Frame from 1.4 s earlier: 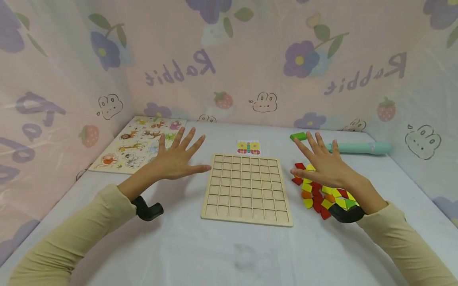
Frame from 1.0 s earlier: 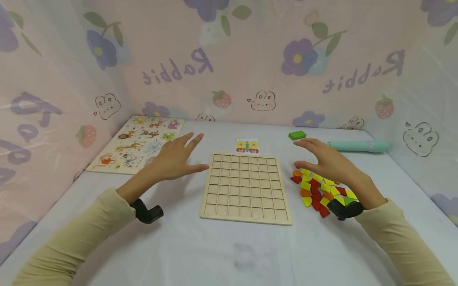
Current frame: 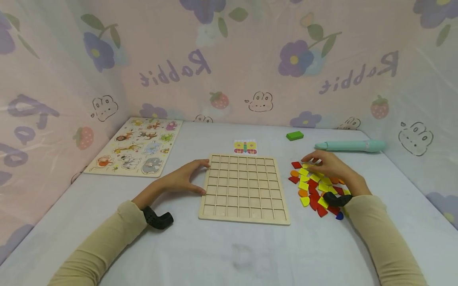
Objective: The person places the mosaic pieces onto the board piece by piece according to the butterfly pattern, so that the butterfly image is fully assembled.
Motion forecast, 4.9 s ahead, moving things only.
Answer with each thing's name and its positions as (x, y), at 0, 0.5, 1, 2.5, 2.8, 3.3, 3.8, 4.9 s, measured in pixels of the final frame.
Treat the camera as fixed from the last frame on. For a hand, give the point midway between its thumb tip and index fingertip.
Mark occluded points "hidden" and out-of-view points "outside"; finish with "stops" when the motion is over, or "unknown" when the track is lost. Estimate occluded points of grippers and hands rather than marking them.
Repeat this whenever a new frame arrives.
yellow rounded mosaic tile: (306, 166) (305, 165) (288, 156) (214, 165) stops
right hand: (308, 166) (308, 166) (290, 158) (215, 166) (216, 166) (230, 159) (294, 158) (308, 164)

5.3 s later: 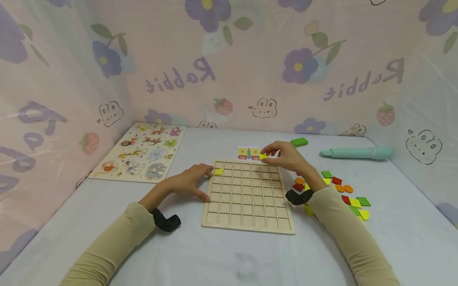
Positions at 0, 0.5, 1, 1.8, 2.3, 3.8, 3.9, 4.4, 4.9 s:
yellow square mosaic tile: (264, 157) (229, 168) stops
yellow rounded mosaic tile: (326, 181) (326, 181) (326, 181) (326, 181) (326, 181) (325, 178) (324, 178) (284, 163) (241, 169)
right hand: (265, 159) (228, 170) (227, 172) (228, 172) (258, 164) (326, 180) (326, 181) (285, 165) (240, 171)

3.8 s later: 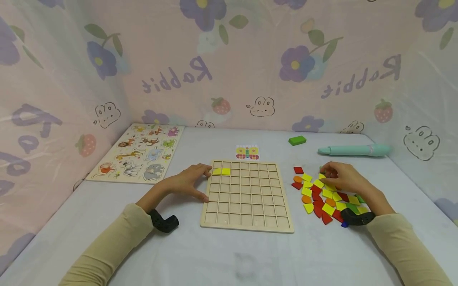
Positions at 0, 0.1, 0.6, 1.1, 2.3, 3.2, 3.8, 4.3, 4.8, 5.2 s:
yellow rounded mosaic tile: (323, 176) (322, 176) (282, 161) (238, 168) (235, 172) stops
orange round mosaic tile: (347, 186) (347, 186) (347, 186) (347, 186) (347, 186) (347, 186) (339, 175) (260, 162) (244, 172) (244, 172)
right hand: (324, 178) (324, 179) (283, 164) (238, 171) (248, 166) (350, 186) (340, 176) (263, 163) (245, 173) (245, 173)

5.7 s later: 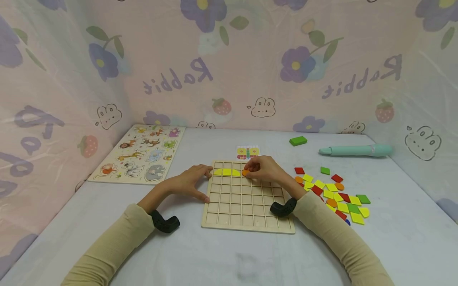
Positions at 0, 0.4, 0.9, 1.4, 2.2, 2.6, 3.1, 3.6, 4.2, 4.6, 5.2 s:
yellow rounded mosaic tile: (308, 185) (308, 185) (308, 185) (308, 185) (308, 181) (309, 180) (308, 179) (260, 167) (255, 174) stops
right hand: (247, 173) (262, 167) (308, 172) (312, 179) (308, 182) (309, 183) (307, 181) (263, 168) (256, 175) (258, 174) (306, 168)

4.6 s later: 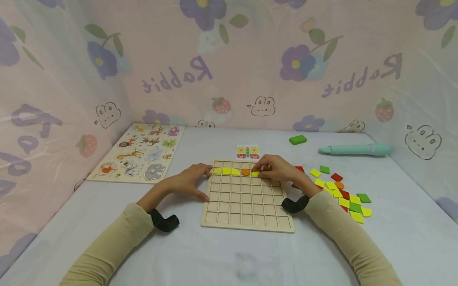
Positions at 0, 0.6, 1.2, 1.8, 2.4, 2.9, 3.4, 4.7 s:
yellow square mosaic tile: (315, 173) (315, 173) (313, 171) (265, 169) (264, 173) stops
right hand: (258, 174) (306, 167) (315, 172) (268, 171) (266, 173) (273, 170) (333, 185) (366, 208)

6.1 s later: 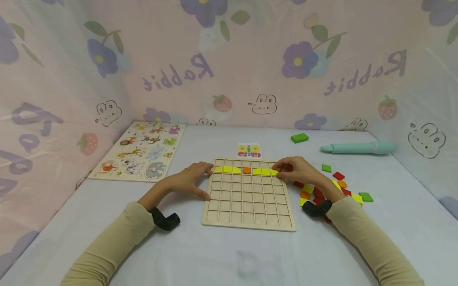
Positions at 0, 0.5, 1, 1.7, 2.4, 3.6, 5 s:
yellow square mosaic tile: (321, 181) (321, 181) (321, 181) (320, 181) (320, 177) (216, 176) (218, 176)
right hand: (277, 173) (281, 169) (316, 172) (322, 182) (322, 179) (217, 177) (295, 171)

